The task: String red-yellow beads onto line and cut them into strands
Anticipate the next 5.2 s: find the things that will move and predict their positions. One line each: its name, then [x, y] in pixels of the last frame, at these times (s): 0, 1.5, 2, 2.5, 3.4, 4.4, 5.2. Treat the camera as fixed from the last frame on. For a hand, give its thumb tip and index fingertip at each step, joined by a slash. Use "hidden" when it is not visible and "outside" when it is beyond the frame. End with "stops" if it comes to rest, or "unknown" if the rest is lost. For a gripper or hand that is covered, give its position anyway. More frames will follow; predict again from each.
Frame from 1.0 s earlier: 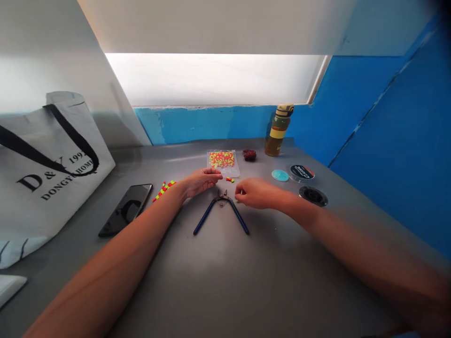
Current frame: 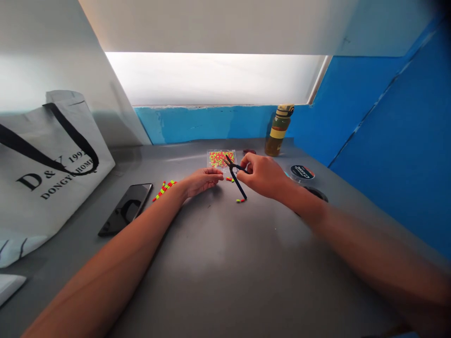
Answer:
short red-yellow bead strand on clear line: [240, 200] [240, 200] [240, 200] [240, 200] [238, 195] [231, 197] [230, 197]
left hand: [224, 177]/[223, 174] [223, 179]/[222, 176] [222, 174]/[222, 175] [223, 174]/[224, 175] [227, 181]/[229, 179] [231, 189]/[233, 187] [230, 193]/[233, 189]
right hand: [239, 172]/[243, 169] [240, 184]/[242, 179] [230, 181]/[238, 181] [230, 174]/[237, 186] [233, 169]/[240, 183] [237, 164]/[242, 179] [238, 165]/[242, 180]

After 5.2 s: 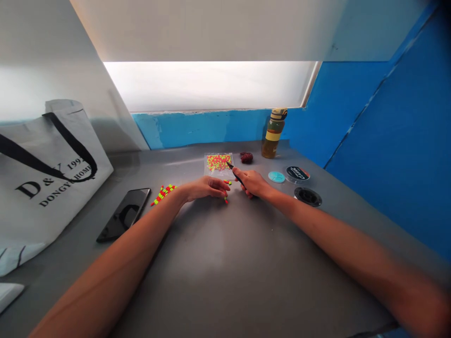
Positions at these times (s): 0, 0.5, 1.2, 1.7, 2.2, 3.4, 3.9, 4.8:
short red-yellow bead strand on clear line: [226, 200] [225, 200] [231, 196] stops
left hand: [227, 196]/[230, 192] [227, 199]/[227, 197] [223, 189]/[228, 185] [224, 189]/[232, 183] [226, 188]/[226, 189] [217, 167]/[217, 165] stops
right hand: [234, 168]/[239, 182] [233, 168]/[240, 182] [232, 169]/[239, 184] [233, 168]/[238, 183] [233, 168]/[239, 184] [228, 178]/[237, 191] [228, 176]/[241, 192] [228, 178]/[236, 192]

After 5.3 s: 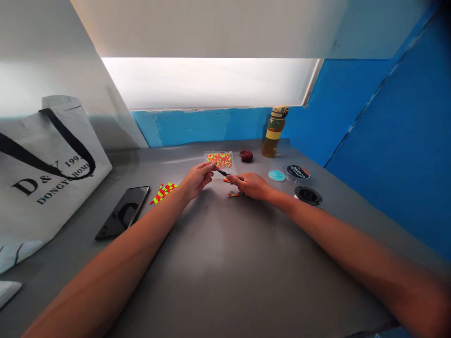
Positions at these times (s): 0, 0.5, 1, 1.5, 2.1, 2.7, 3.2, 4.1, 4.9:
blue-handled cutting pliers: [228, 177] [228, 177] [228, 177] [228, 176] [228, 177] [231, 175] [222, 204] stops
short red-yellow bead strand on clear line: [232, 195] [232, 195] [232, 195] [231, 195] [231, 195] [233, 194] [232, 191] [233, 193] [218, 192]
left hand: [218, 164]/[217, 165] [217, 165]/[217, 163] [217, 165]/[219, 167] [218, 166]/[219, 168] [218, 167]/[221, 168] [214, 164]/[213, 165] [213, 162]/[212, 164] [212, 162]/[215, 162] [225, 173]/[226, 175]
right hand: [227, 176]/[236, 190] [227, 176]/[236, 190] [227, 176]/[236, 190] [228, 176]/[237, 190] [228, 176]/[235, 189] [225, 182]/[234, 178] [231, 202]/[229, 191] [232, 176]/[228, 171] [233, 174]/[230, 173]

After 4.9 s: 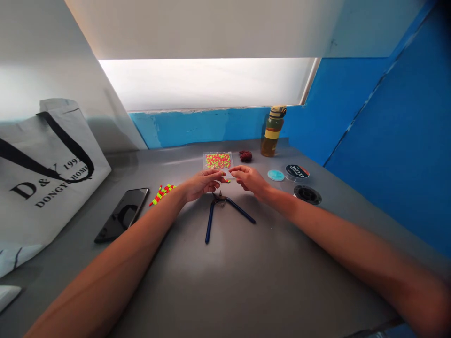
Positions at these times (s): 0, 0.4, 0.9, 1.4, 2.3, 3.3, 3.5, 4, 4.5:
left hand: [224, 174]/[226, 175] [224, 185]/[226, 184] [225, 187]/[227, 181] [224, 196]/[226, 191] [222, 193]/[226, 189] [221, 200]/[227, 194] [221, 200]/[227, 195] [224, 194]/[228, 190] [224, 187]/[225, 185]
right hand: [232, 174]/[229, 173] [226, 181]/[223, 177] [225, 182]/[224, 185] [223, 189]/[222, 192] [222, 191]/[222, 193] [221, 197]/[221, 200] [221, 197]/[221, 200] [221, 193]/[220, 195] [222, 185]/[220, 185]

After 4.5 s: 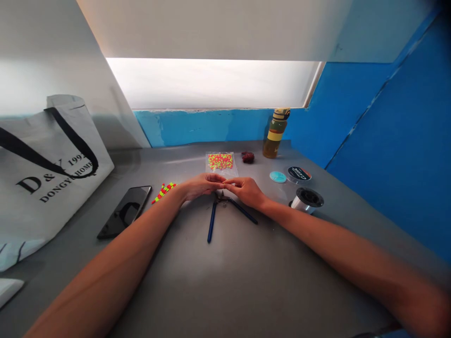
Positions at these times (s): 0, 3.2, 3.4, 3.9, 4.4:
blue-handled cutting pliers: [223, 206] [223, 206] [223, 206] [220, 209] [241, 162]

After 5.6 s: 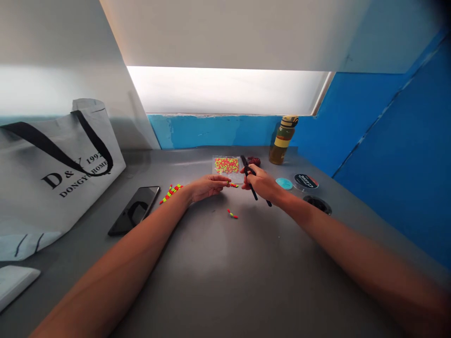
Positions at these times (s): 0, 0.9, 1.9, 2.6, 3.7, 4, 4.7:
blue-handled cutting pliers: [252, 177] [239, 188] [243, 186] [243, 186] [246, 183] stops
short red-yellow bead strand on clear line: [232, 215] [233, 216] [237, 215] [237, 214] [239, 207] stops
left hand: [228, 184]/[230, 181] [228, 181]/[231, 182] [231, 182]/[231, 185] [231, 183]/[232, 187] [233, 194]/[237, 190] [233, 190]/[235, 191] [234, 196]/[234, 196]
right hand: [247, 178]/[240, 173] [236, 191]/[236, 192] [236, 188]/[238, 192] [237, 188]/[238, 192] [240, 185]/[243, 190] stops

